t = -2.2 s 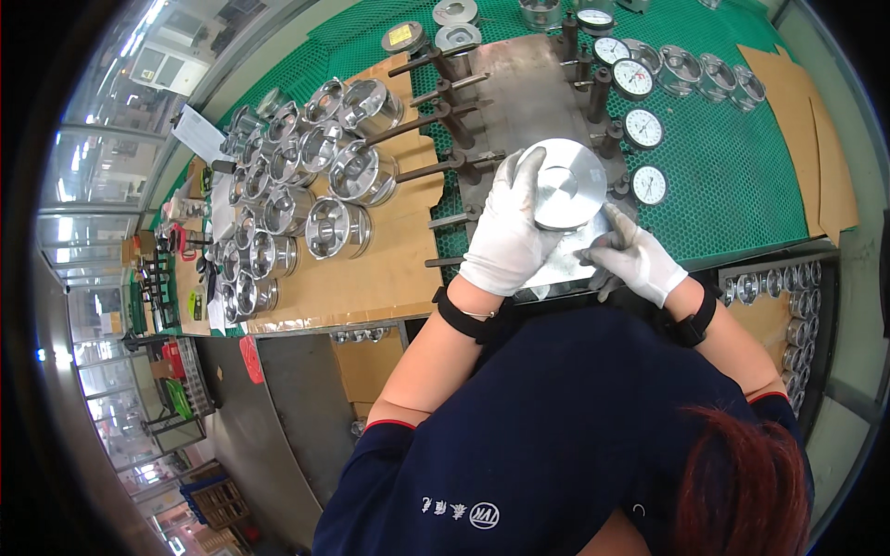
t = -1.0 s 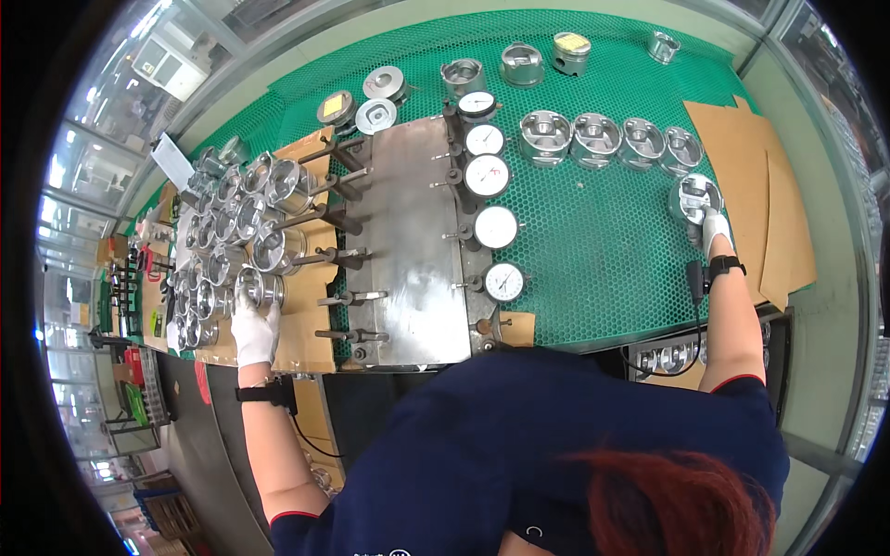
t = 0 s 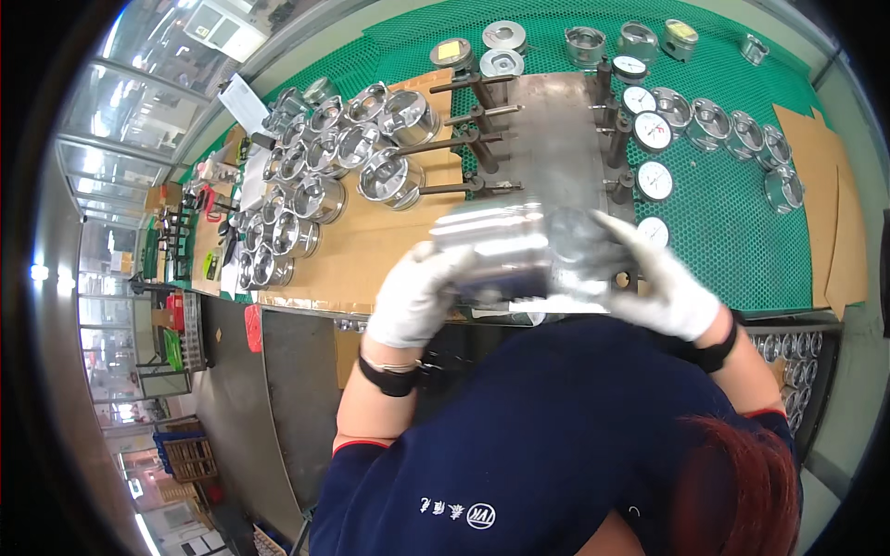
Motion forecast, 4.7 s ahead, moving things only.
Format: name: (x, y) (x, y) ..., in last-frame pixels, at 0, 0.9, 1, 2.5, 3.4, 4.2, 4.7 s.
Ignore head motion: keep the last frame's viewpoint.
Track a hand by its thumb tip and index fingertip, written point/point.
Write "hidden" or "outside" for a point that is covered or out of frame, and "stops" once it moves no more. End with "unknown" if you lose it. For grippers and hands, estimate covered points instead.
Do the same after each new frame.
aluminium piston: (494, 253) (570, 228) (569, 227) (758, 191) (748, 179) stops
aluminium piston: (391, 181) (391, 181) (391, 181) (386, 185) (536, 268) (576, 228) (573, 225)
left hand: (465, 254)/(483, 239) (567, 267)/(556, 192) (567, 267)/(557, 192) (404, 203)/(387, 178) (489, 259)/(511, 250) (565, 266)/(553, 196) (566, 260)/(551, 190)
right hand: (614, 304)/(605, 216) (590, 305)/(605, 252) (590, 305)/(605, 251) (764, 196)/(758, 207) (558, 321)/(569, 212) (589, 299)/(607, 247) (587, 297)/(606, 247)

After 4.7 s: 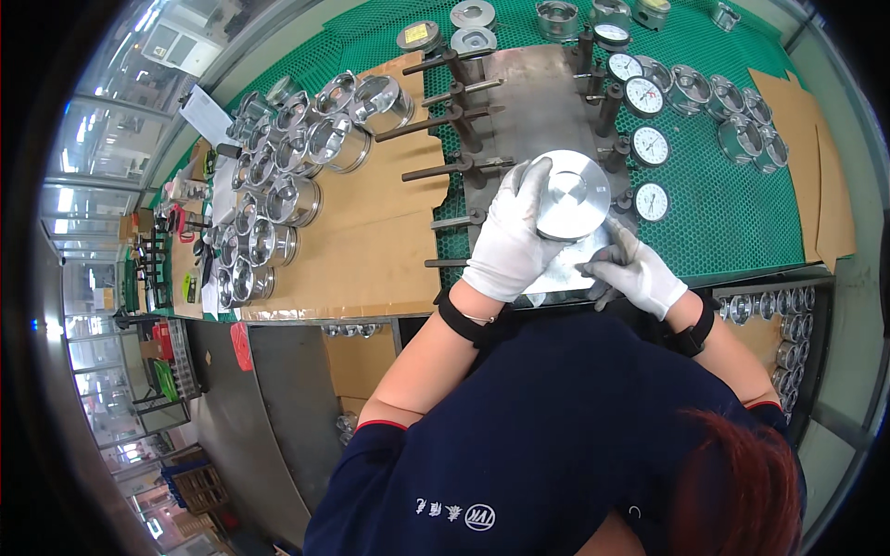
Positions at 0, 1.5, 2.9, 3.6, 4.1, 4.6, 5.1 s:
aluminium piston: (570, 196) (702, 131) hidden hidden hidden (707, 130) (707, 130)
aluminium piston: (252, 279) (252, 279) (284, 303) (355, 281) (533, 251) (563, 230) (569, 220)
aluminium piston: (227, 286) (227, 286) (253, 330) (302, 268) (311, 272) stops
aluminium piston: (229, 247) (229, 247) (250, 286) (332, 218) stops
left hand: (567, 234)/(548, 161) (440, 254)/(429, 227) (273, 299)/(260, 291) (346, 254)/(333, 221) (506, 240)/(449, 184) (544, 270)/(522, 184) (558, 258)/(545, 184)
right hand: (592, 270)/(603, 217) (715, 137)/(705, 138) (741, 210)/(736, 203) (729, 143)/(720, 129) (594, 278)/(577, 244) (579, 267)/(558, 189) (598, 273)/(606, 209)

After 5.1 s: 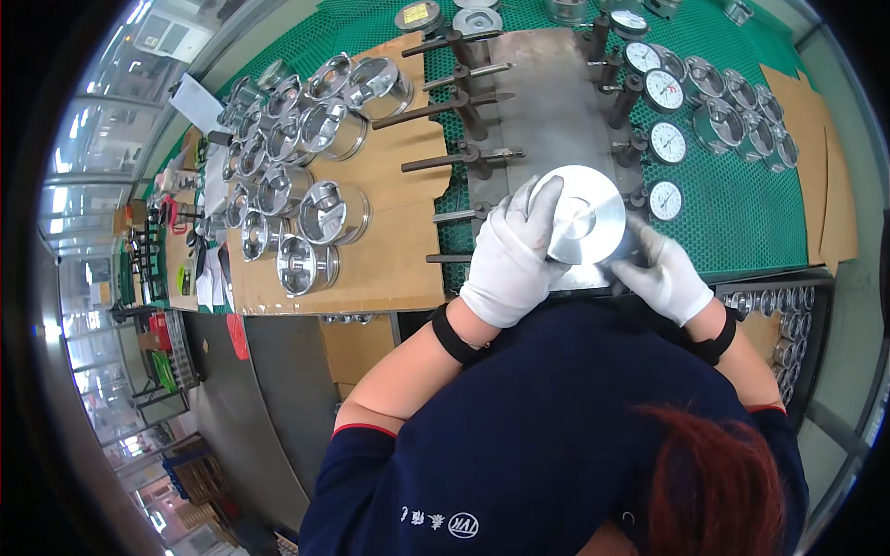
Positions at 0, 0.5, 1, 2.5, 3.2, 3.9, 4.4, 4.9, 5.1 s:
aluminium piston: (580, 215) (581, 195) (579, 201) (687, 114) stops
aluminium piston: (307, 264) (307, 264) (307, 264) (353, 294) (570, 227) (581, 195) (581, 193) (725, 226) (785, 203)
left hand: (566, 255)/(557, 179) (578, 236)/(560, 153) (569, 229)/(556, 166) (342, 266)/(337, 271) (539, 279)/(537, 199) (580, 241)/(569, 157) (577, 236)/(567, 155) (594, 240)/(593, 161) (404, 185)/(364, 146)
right hand: (607, 272)/(617, 205) (600, 271)/(611, 216) (598, 283)/(616, 209) (735, 147)/(727, 134) (561, 267)/(558, 171) (601, 271)/(610, 214) (598, 270)/(610, 214) (755, 221)/(736, 188) (797, 207)/(789, 196)

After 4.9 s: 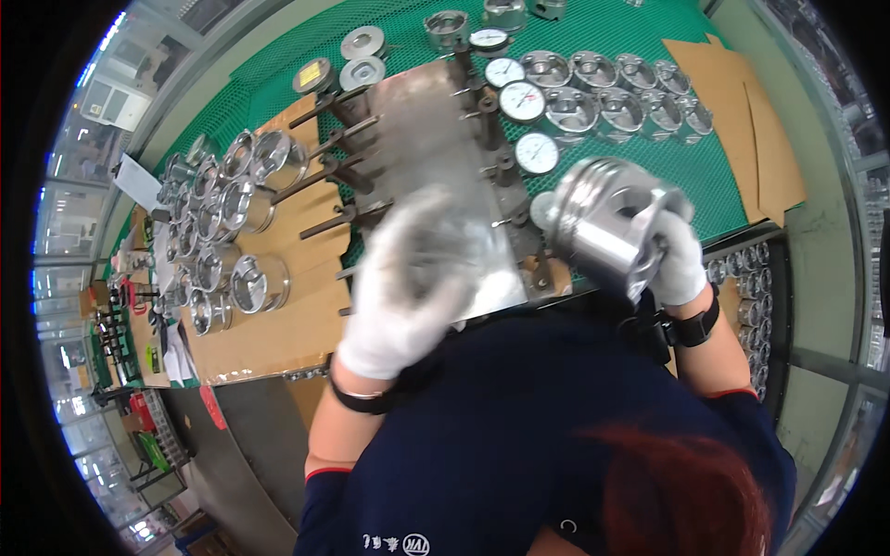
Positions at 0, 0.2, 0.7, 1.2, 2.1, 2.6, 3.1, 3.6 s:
aluminium piston: (612, 222) (702, 175) (710, 163) stops
aluminium piston: (259, 284) (259, 284) (260, 283) (325, 306) (463, 242) (460, 223) (458, 227) (686, 209)
left hand: (459, 274)/(443, 199) (306, 249)/(267, 220) (274, 276)/(253, 274) (289, 289)/(304, 290) (471, 282)/(436, 213) (467, 264)/(432, 193) (461, 267)/(425, 197) (439, 260)/(434, 205)
right hand: (646, 209)/(622, 179) (717, 175)/(708, 166) (725, 163)/(717, 166) (599, 190)/(589, 147) (506, 300)/(503, 247) (500, 292)/(506, 235) (500, 297)/(507, 233) (706, 208)/(690, 196)

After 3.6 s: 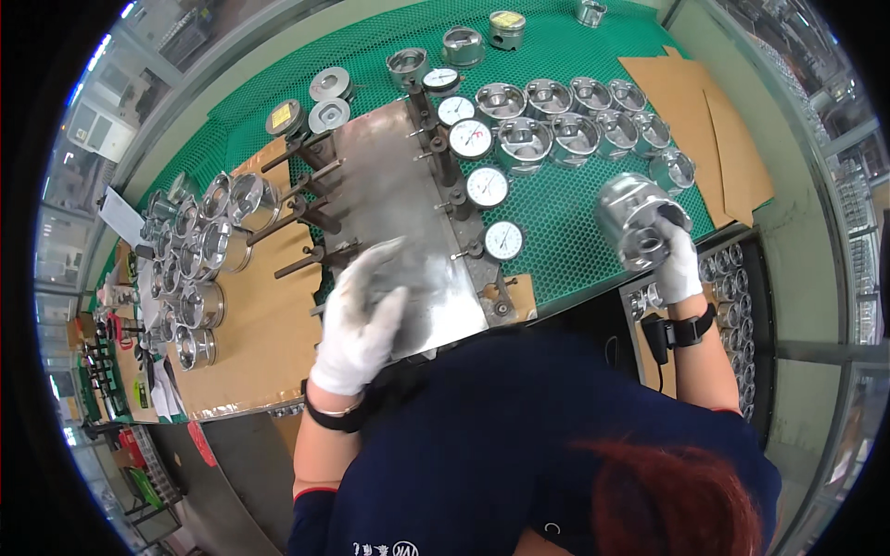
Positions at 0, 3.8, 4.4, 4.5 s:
aluminium piston: (640, 222) hidden (692, 226) (692, 226)
aluminium piston: (195, 346) (272, 367) (367, 331) (386, 329)
aluminium piston: (199, 304) (252, 298) stops
left hand: (397, 295)/(390, 245) (268, 331)/(257, 304) (396, 325)/(338, 262) (411, 337)/(356, 260)
right hand: (660, 219)/(645, 210) (629, 162)/(631, 135) (449, 375)/(417, 323) (450, 353)/(428, 275)

